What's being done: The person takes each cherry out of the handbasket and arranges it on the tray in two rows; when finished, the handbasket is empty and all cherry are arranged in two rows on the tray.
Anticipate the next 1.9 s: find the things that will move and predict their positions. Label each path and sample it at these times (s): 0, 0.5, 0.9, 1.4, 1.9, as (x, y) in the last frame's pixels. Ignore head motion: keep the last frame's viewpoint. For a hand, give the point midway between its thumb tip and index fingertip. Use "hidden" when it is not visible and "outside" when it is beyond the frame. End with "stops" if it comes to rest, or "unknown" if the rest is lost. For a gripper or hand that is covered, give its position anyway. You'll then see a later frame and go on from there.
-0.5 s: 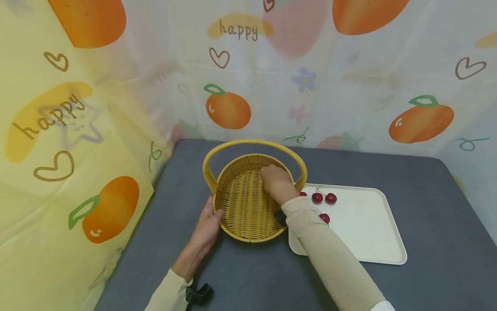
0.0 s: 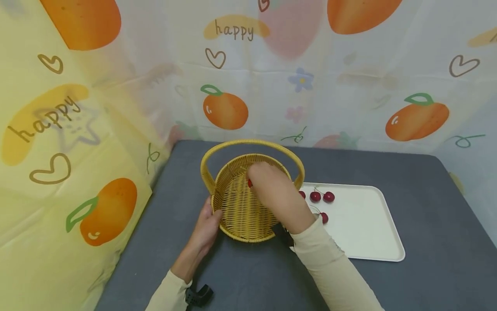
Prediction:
red cherry with stem: (250, 183) (314, 196) (353, 202) (345, 215) (341, 216)
right hand: (249, 187) (303, 202) (342, 204) (335, 216) (331, 218)

